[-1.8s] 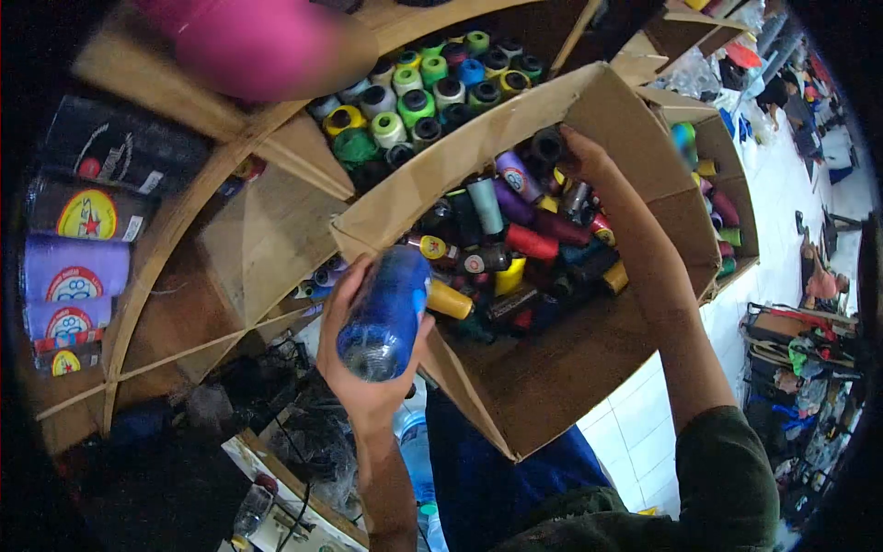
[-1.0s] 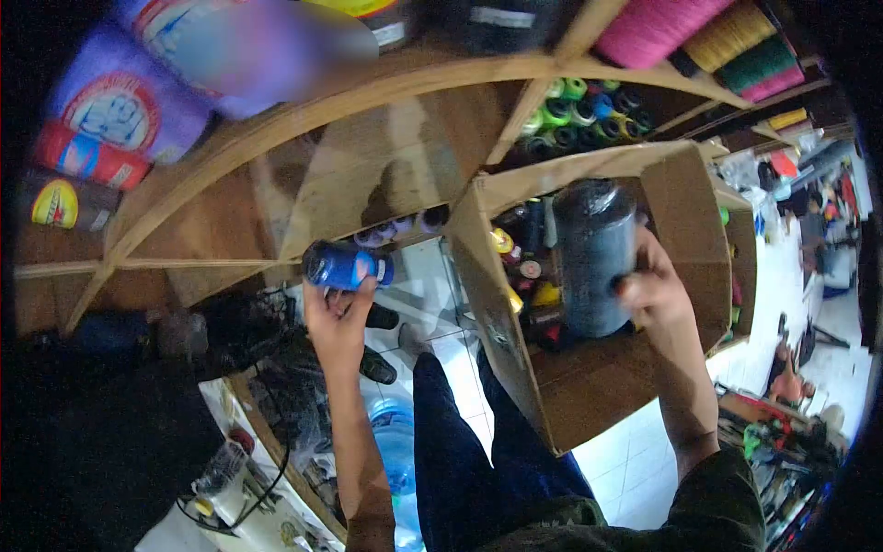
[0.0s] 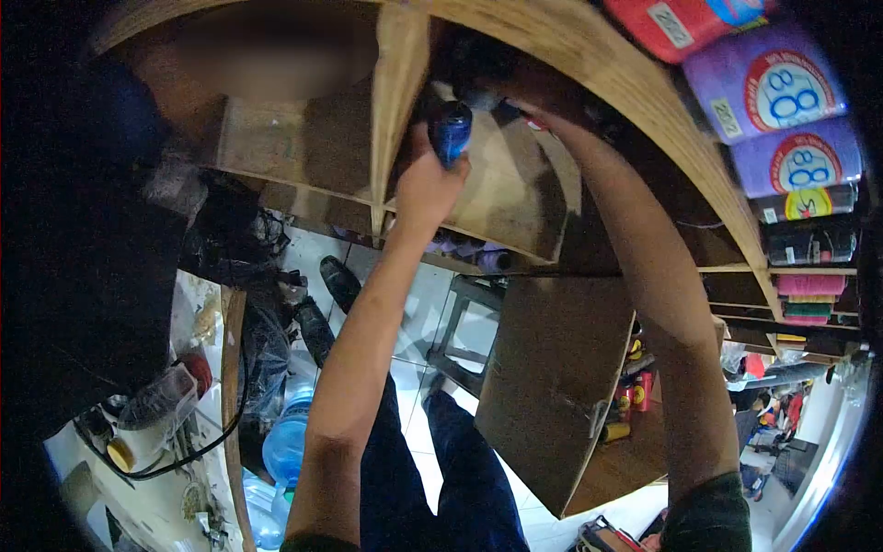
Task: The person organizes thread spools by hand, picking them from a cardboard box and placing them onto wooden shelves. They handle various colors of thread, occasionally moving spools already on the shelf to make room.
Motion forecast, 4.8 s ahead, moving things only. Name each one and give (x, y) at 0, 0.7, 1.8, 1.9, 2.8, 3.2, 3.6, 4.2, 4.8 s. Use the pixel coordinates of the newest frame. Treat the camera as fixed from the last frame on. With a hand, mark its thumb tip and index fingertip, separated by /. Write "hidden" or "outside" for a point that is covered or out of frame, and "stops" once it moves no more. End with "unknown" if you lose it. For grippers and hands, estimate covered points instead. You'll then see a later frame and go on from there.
blue thread spool: (450, 131) (457, 123) (457, 66) stops
red thread spool with yellow label: (669, 399) (669, 399) (669, 399) (669, 399) (669, 399) (669, 399) (633, 406) (687, 391) (706, 369)
left hand: (466, 157)/(423, 124) (457, 145)/(424, 115) (446, 172)/(419, 135) (444, 167)/(417, 126) (450, 184)/(442, 149) (647, 381)/(662, 364) (635, 395)/(643, 364) (686, 377)/(668, 359) (694, 363)/(673, 327)
right hand: (480, 79)/(496, 54) (453, 97)/(453, 66) (469, 59)/(479, 38) (471, 59)/(481, 39) (524, 144)/(522, 122) (689, 371)/(683, 362) (636, 395)/(648, 381) (700, 403)/(680, 383) (633, 397)/(639, 390)

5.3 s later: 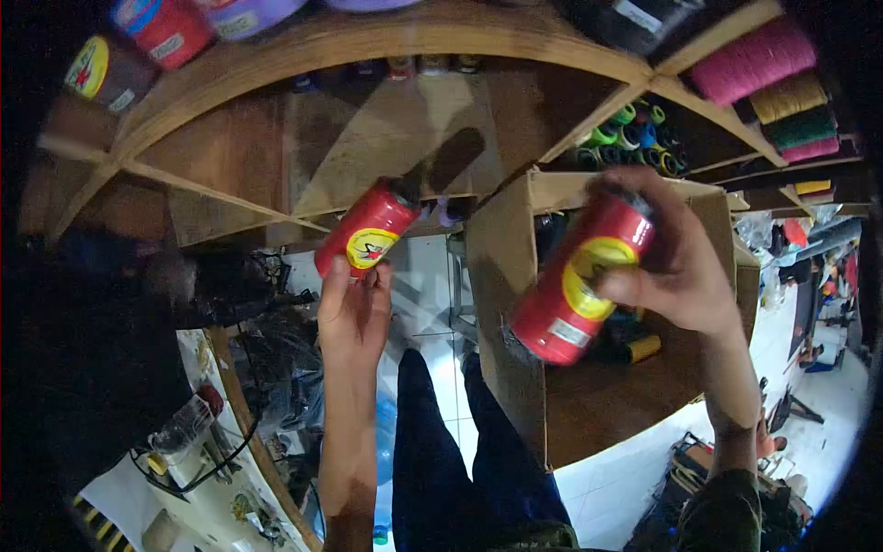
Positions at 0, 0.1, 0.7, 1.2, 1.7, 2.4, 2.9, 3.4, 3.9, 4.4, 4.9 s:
red thread spool with yellow label: (368, 230) (344, 240) (313, 246) (338, 209) (427, 77) (440, 77) stops
red thread spool with yellow label: (582, 273) (495, 223) (471, 80) (455, 73) (472, 80) stops
lavender thread spool: (607, 234) (607, 234) (607, 234) (607, 234) (607, 234) (607, 234) (612, 232) (656, 332) (558, 254) (389, 89) (400, 81)
brown thread spool with yellow label: (646, 264) (646, 264) (646, 264) (646, 264) (646, 264) (646, 264) (646, 264) (646, 264) (648, 273) (652, 290) (623, 293)
left hand: (326, 258)/(350, 234) (324, 267)/(341, 244) (328, 271)/(325, 246) (363, 237)/(337, 198) (423, 98)/(402, 75) (438, 103)/(417, 82) (581, 283)/(580, 248) (636, 350)/(652, 299) (587, 294)/(536, 193) (392, 97)/(374, 75) (398, 90)/(380, 77)
right hand: (600, 285)/(594, 177) (494, 221)/(504, 141) (470, 69)/(466, 27) (449, 69)/(451, 37) (469, 185)/(455, 142) (626, 268)/(633, 267) (611, 254)/(628, 251) (671, 361)/(686, 307) (645, 279)/(635, 261) (670, 300)/(683, 244) (647, 316)/(664, 211)

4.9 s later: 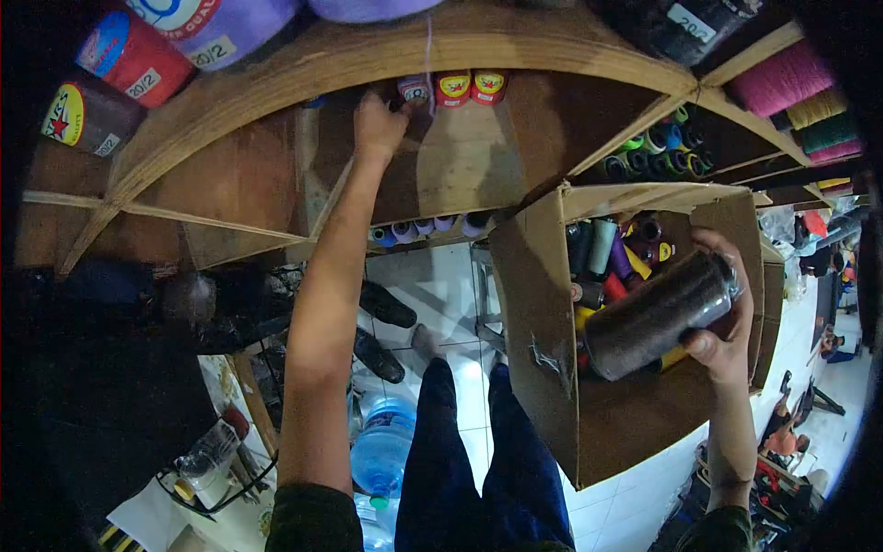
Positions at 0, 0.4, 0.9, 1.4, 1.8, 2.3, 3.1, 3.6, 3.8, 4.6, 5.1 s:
brown thread spool with yellow label: (660, 316) (482, 233) (363, 97) (380, 92) (366, 94) (379, 98) stops
grey thread spool with white round label: (583, 292) (583, 292) (583, 292) (583, 292) (583, 292) (582, 293) (547, 269) (373, 160) (338, 124) (344, 108) (344, 108)
brown thread spool with yellow label: (585, 340) (585, 340) (585, 340) (585, 340) (585, 340) (585, 340) (592, 336) (597, 332) (621, 324) (616, 328) (357, 177)
left hand: (413, 101)/(393, 88) (455, 322)/(418, 263) (364, 118)/(331, 99) (371, 108)/(352, 94) (365, 109)/(351, 94) (396, 157)/(389, 137) (566, 294)/(542, 237) (382, 166)/(363, 142) (346, 128)/(323, 107) (353, 119)/(319, 96) (332, 237)/(313, 218)
right hand: (687, 349)/(701, 229) (444, 280)/(529, 132) (554, 274)/(569, 197) (679, 299)/(682, 274) (682, 313)/(686, 308) (595, 306)/(604, 275) (633, 331)/(624, 306) (614, 348)/(613, 315) (645, 343)/(638, 295) (661, 378)/(678, 265) (322, 188)/(354, 138)

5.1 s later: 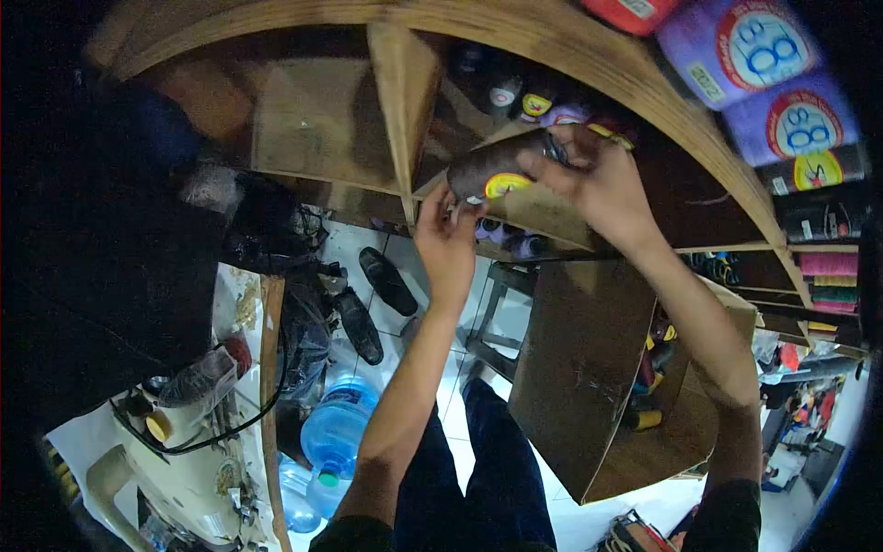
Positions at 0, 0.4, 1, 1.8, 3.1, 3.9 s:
brown thread spool with yellow label: (505, 166) (467, 78) stops
navy thread spool with yellow label: hidden hidden hidden hidden (624, 240) (627, 168)
golden yellow thread spool: (646, 418) (646, 418) (646, 418) (646, 418) (646, 418) (620, 410)
left hand: (468, 208)/(455, 180) (479, 265)/(469, 235) (475, 276)/(469, 245) (656, 362)/(661, 337) (630, 253)/(612, 187) (634, 191)/(627, 149)
right hand: (528, 167)/(552, 139) (450, 78)/(477, 57) (508, 118)/(520, 98) (654, 401)/(657, 391) (639, 416)/(635, 409) (627, 409)/(639, 399)

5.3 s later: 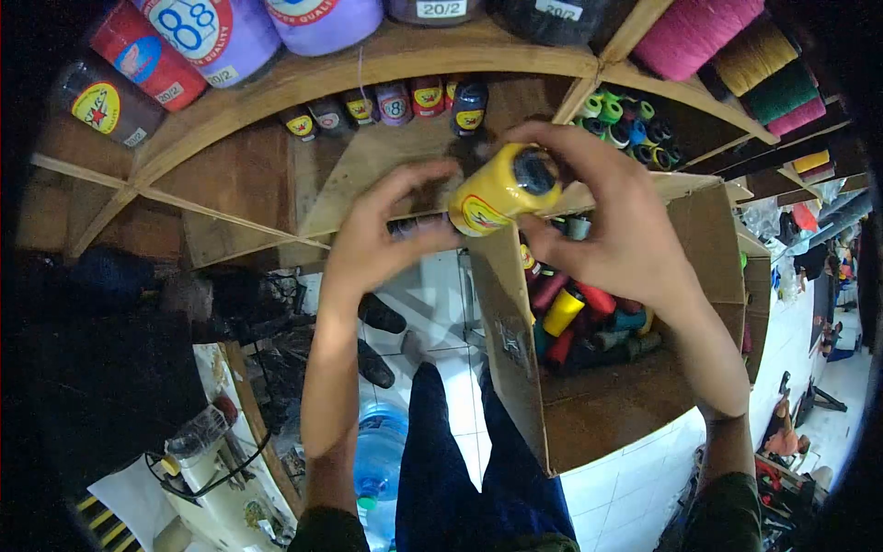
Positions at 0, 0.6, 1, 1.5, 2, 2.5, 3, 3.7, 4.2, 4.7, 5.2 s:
golden yellow thread spool: (502, 190) (435, 104) stops
golden yellow thread spool: (515, 307) (515, 307) (515, 307) (503, 296) (583, 271) (382, 175) (395, 117) (400, 124) stops
maroon thread spool with yellow label: (520, 257) (520, 257) (520, 257) (520, 257) (516, 253) (511, 249) (544, 270) (568, 262) (344, 134) (360, 131) (361, 131)
left hand: (453, 219)/(441, 170) (433, 128)/(422, 110) (432, 140)/(417, 113) (450, 210)/(440, 188) (576, 266)/(616, 217) (402, 191)/(380, 165) (407, 135)/(381, 115) (399, 155)/(375, 133) (354, 202)/(342, 192) (352, 204)/(343, 192) (378, 214)/(373, 200)
right hand: (536, 220)/(529, 138) (582, 267)/(583, 253) (599, 301)/(604, 295) (503, 310)/(514, 284) (614, 214)/(576, 226) (513, 266)/(523, 236) (537, 286)/(542, 249) (547, 293)/(601, 200) (339, 148)/(343, 117) (337, 134)/(347, 110) (413, 187)/(421, 161)

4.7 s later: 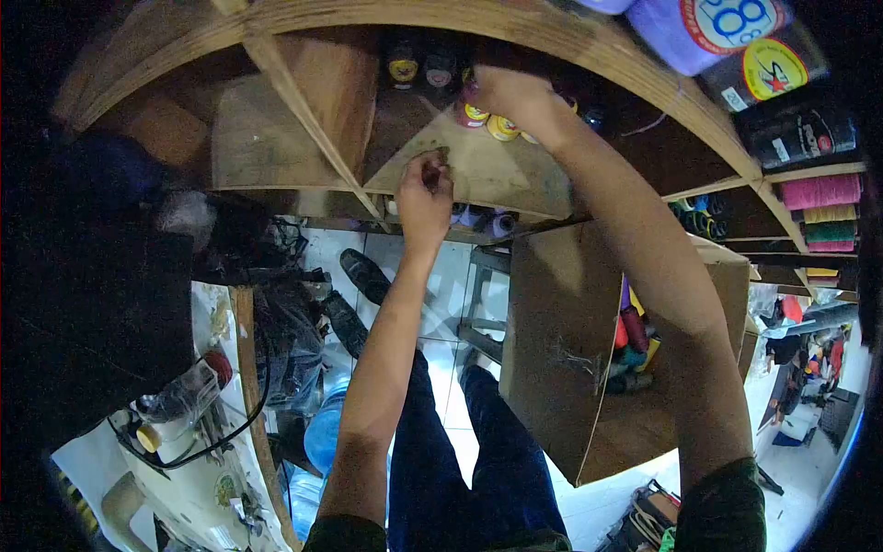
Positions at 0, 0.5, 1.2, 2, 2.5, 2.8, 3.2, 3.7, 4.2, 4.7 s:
black thread spool: hidden hidden (582, 265) (578, 240) (435, 86) (439, 92) (435, 106) stops
dark grey thread spool with white round label: hidden hidden hidden hidden hidden (632, 284) (611, 298) (382, 90) (387, 91) (537, 102)
left hand: (444, 174)/(437, 158) (488, 197)/(485, 180) (627, 320)/(633, 311) (588, 276)/(557, 225) (456, 109)/(412, 91) (447, 124)/(412, 98) (433, 166)/(406, 136) (419, 180)/(402, 151) (414, 180)/(398, 152) (582, 300)/(599, 292)
right hand: (462, 96)/(474, 76) (588, 197)/(585, 171) (591, 286)/(601, 269) (533, 292)/(548, 276) (553, 292)/(555, 276) (605, 295)/(627, 263) (618, 320)/(647, 225) (383, 98)/(400, 56) (395, 83)/(376, 49) (695, 305)/(678, 300)

